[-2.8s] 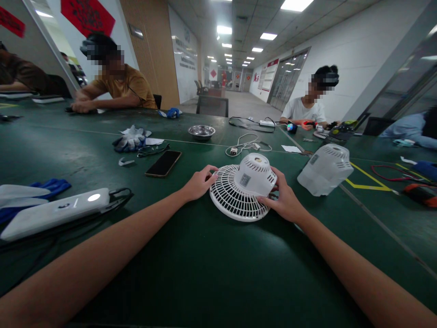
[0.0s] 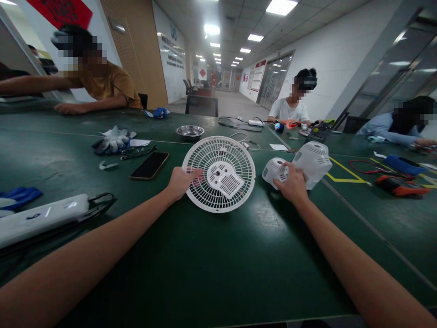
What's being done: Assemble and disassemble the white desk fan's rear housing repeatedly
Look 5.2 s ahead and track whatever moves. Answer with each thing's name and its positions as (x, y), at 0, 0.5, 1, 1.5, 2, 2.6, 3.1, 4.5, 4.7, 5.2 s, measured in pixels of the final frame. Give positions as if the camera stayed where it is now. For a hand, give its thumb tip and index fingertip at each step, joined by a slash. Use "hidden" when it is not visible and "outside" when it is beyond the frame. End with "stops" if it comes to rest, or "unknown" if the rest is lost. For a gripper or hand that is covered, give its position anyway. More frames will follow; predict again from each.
white fan grille with motor: (219, 174) (218, 174) (220, 174) (220, 174) (220, 174) (220, 174) (221, 174) (223, 175) (227, 178) (228, 189)
long white plastic housing: (313, 163) (308, 163) (326, 146) (290, 158) (311, 159) (313, 159) (313, 158) (305, 165) stops
left hand: (203, 170)/(201, 172) (202, 170)/(201, 172) (202, 170)/(201, 171) (202, 170)/(201, 170) (203, 170)/(201, 171) (203, 170)/(202, 170) (203, 170)/(202, 170) (203, 167)/(201, 171) (203, 167)/(201, 173) (187, 156)/(208, 171)
right hand: (276, 178)/(283, 164) (296, 170)/(321, 164) (308, 156)/(339, 152) (284, 165)/(308, 156) (305, 164)/(330, 157) (311, 163)/(336, 152) (311, 164)/(336, 151) (246, 180)/(235, 182) (245, 183)/(235, 182) (248, 188)/(252, 174)

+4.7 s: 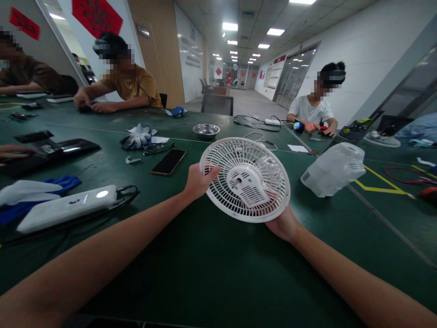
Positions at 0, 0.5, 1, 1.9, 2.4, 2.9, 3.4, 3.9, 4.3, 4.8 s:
white fan grille with motor: (244, 179) (244, 190) (235, 195) (235, 196) (234, 196) (234, 195) (235, 195) (235, 195) (234, 195) (234, 205)
small white vented motor cover: (274, 168) (274, 168) (274, 168) (271, 172) (271, 172) (271, 172) (272, 173) (277, 166) (250, 176) (251, 183)
left hand: (221, 167)/(218, 173) (205, 155)/(225, 171) (221, 175)/(226, 174) (221, 174)/(226, 174) (221, 174)/(226, 175) (221, 174)/(226, 174) (221, 174)/(226, 174) (222, 174)/(226, 174) (224, 169)/(224, 165) (243, 199)/(242, 175)
right hand: (264, 186)/(253, 184) (267, 191)/(271, 177) (255, 200)/(259, 182) (272, 185)/(282, 168) (272, 185)/(281, 169) (272, 185)/(281, 169) (273, 185)/(281, 169) (292, 170)/(281, 168) (257, 194)/(268, 167) (260, 200)/(264, 170)

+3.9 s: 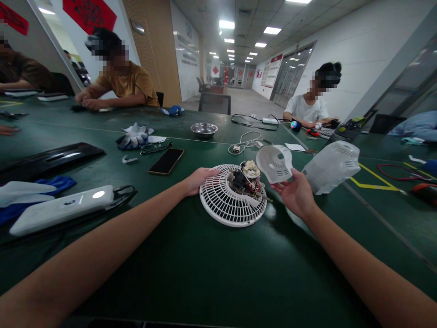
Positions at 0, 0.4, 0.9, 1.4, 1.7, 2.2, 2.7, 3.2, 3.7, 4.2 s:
white fan grille with motor: (234, 193) (233, 194) (232, 203) (231, 205) (231, 205) (232, 206) (238, 203) (241, 202) (240, 201) (239, 195)
small white vented motor cover: (274, 164) (249, 174) (250, 181) (249, 182) (249, 182) (249, 182) (250, 185) (249, 188) (253, 187) (256, 177)
left hand: (220, 172)/(224, 173) (223, 167)/(222, 164) (241, 197)/(240, 173) (240, 198)/(237, 180) (240, 200)/(239, 179) (240, 202)/(241, 176) (239, 207)/(246, 164) (244, 215)/(248, 167) (253, 215)/(250, 167) (220, 167)/(222, 168)
right hand: (289, 168)/(279, 167) (256, 191)/(266, 165) (258, 198)/(263, 168) (258, 199)/(260, 168) (257, 201)/(260, 167) (252, 206)/(258, 167) (250, 213)/(259, 168) (253, 214)/(256, 173) (251, 213)/(260, 169) (254, 206)/(267, 162)

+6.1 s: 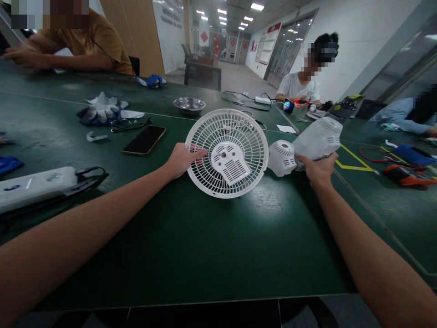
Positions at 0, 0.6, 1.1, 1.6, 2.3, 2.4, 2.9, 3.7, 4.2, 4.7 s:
white fan grille with motor: (227, 153) (226, 153) (226, 153) (227, 153) (226, 154) (226, 154) (227, 155) (229, 155) (230, 157) (233, 170)
long white plastic housing: hidden (312, 139) (320, 140) (298, 136) (323, 139) (323, 139) (331, 135) (317, 145) stops
left hand: (208, 151)/(204, 152) (208, 151)/(204, 151) (207, 151)/(204, 151) (207, 151)/(204, 151) (207, 151)/(204, 152) (207, 151)/(205, 151) (207, 151)/(204, 151) (207, 151)/(205, 151) (207, 145)/(203, 148) (192, 129)/(207, 150)

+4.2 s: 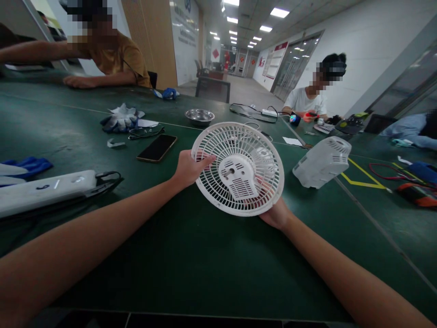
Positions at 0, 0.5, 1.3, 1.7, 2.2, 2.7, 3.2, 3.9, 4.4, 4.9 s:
white fan grille with motor: (238, 169) (240, 182) (226, 188) (226, 188) (226, 188) (225, 190) (224, 202) (224, 201) (234, 190) (236, 191)
small white vented motor cover: hidden hidden (264, 162) (270, 161) (264, 160) (245, 171) (245, 177) stops
left hand: (216, 157)/(212, 159) (204, 142)/(216, 161) (215, 161)/(218, 163) (215, 160)/(217, 157) (216, 159)/(216, 156) (235, 184)/(237, 159) (232, 194)/(238, 171) (232, 196)/(238, 169) (232, 185)/(241, 152) (234, 199)/(245, 154)
right hand: (256, 178)/(244, 176) (263, 179)/(278, 167) (261, 177)/(273, 155) (287, 161)/(266, 164) (278, 165)/(272, 157) (248, 191)/(259, 160) (250, 197)/(259, 158) (246, 197)/(259, 155) (243, 199)/(259, 158) (249, 202)/(256, 162)

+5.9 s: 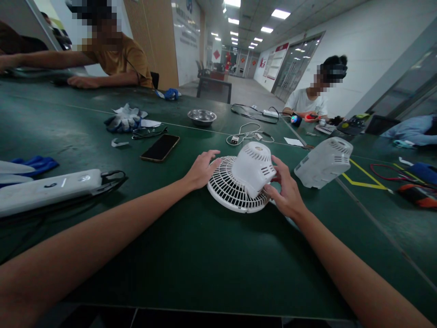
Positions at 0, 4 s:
white fan grille with motor: (239, 184) (235, 162)
long white plastic housing: (324, 162) (330, 155)
left hand: (221, 158)/(221, 152) (216, 158)/(214, 159)
right hand: (263, 184)/(272, 155) (323, 164)/(346, 158)

